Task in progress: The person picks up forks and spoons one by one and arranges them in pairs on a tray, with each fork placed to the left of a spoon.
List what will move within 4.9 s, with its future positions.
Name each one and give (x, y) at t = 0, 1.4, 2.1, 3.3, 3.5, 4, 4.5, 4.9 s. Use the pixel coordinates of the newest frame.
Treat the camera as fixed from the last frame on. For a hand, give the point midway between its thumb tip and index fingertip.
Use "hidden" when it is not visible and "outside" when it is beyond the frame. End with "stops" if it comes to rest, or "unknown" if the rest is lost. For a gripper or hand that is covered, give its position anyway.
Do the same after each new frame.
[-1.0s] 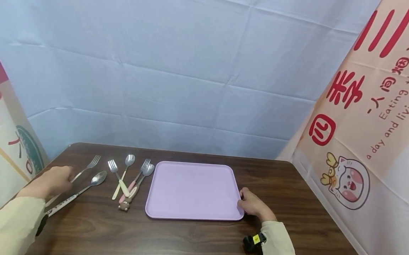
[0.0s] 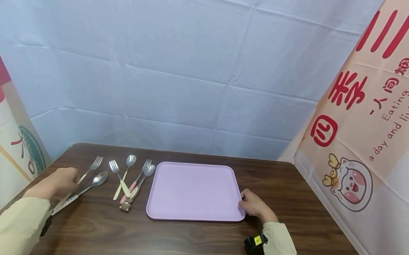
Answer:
long fork with cream handle: (79, 181) (96, 183) (120, 183) (141, 184) (143, 184) (149, 186) (155, 185) (157, 185)
left hand: (78, 185) (101, 186) (122, 188) (142, 188) (144, 188) (149, 189) (155, 188) (159, 189)

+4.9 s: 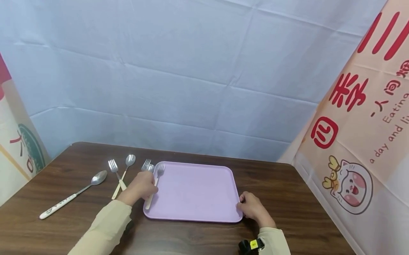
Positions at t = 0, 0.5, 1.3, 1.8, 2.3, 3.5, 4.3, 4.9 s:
left hand: (157, 189) (160, 190) (160, 190) (162, 189) (167, 191) (164, 191) (145, 189) (132, 192)

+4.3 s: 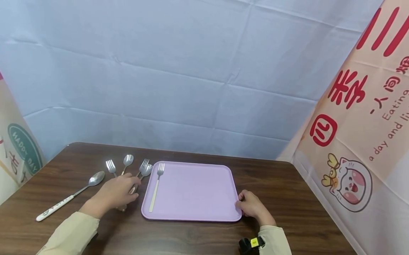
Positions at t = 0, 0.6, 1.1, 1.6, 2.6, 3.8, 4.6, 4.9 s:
left hand: (143, 190) (130, 193) (113, 194) (101, 196) (80, 197) unknown

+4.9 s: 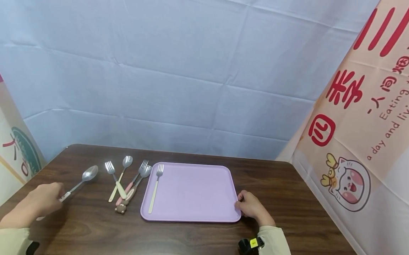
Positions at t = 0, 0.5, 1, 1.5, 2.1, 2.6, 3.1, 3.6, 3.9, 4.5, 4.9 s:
spoon with white printed handle: hidden hidden (93, 193) (103, 191) (109, 190) (118, 187) (127, 185) (137, 183) (140, 184) (150, 186) (156, 187)

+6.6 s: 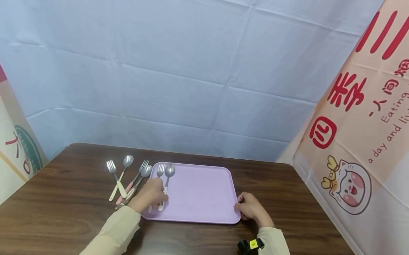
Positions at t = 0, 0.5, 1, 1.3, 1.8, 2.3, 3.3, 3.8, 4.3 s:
left hand: (168, 197) (168, 196) (171, 196) (170, 198) (170, 197) (162, 196) (142, 190) (133, 183) (129, 189)

